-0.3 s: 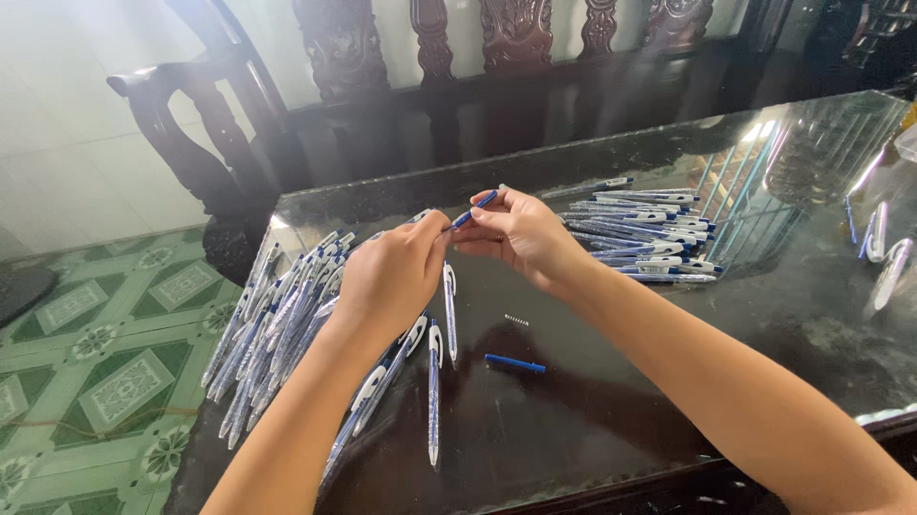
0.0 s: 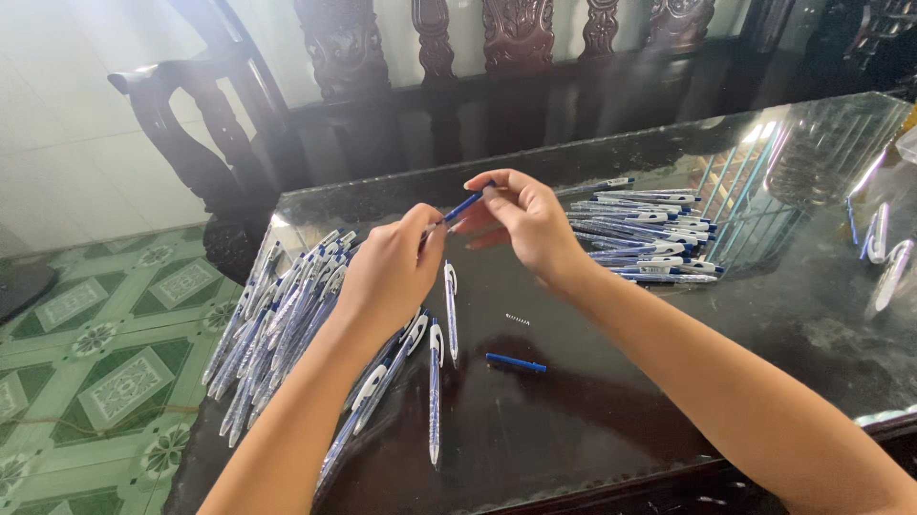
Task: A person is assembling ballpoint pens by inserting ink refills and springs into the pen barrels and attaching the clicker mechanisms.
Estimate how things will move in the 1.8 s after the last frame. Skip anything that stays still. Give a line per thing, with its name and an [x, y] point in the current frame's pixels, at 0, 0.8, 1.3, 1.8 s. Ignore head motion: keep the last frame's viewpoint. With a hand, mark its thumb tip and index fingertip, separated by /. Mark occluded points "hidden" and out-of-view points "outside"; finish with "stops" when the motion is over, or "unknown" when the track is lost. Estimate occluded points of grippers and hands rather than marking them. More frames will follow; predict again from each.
right hand: [481, 195]/[466, 188] [467, 214]/[461, 220] [472, 201]/[485, 246] [474, 194]/[494, 249]

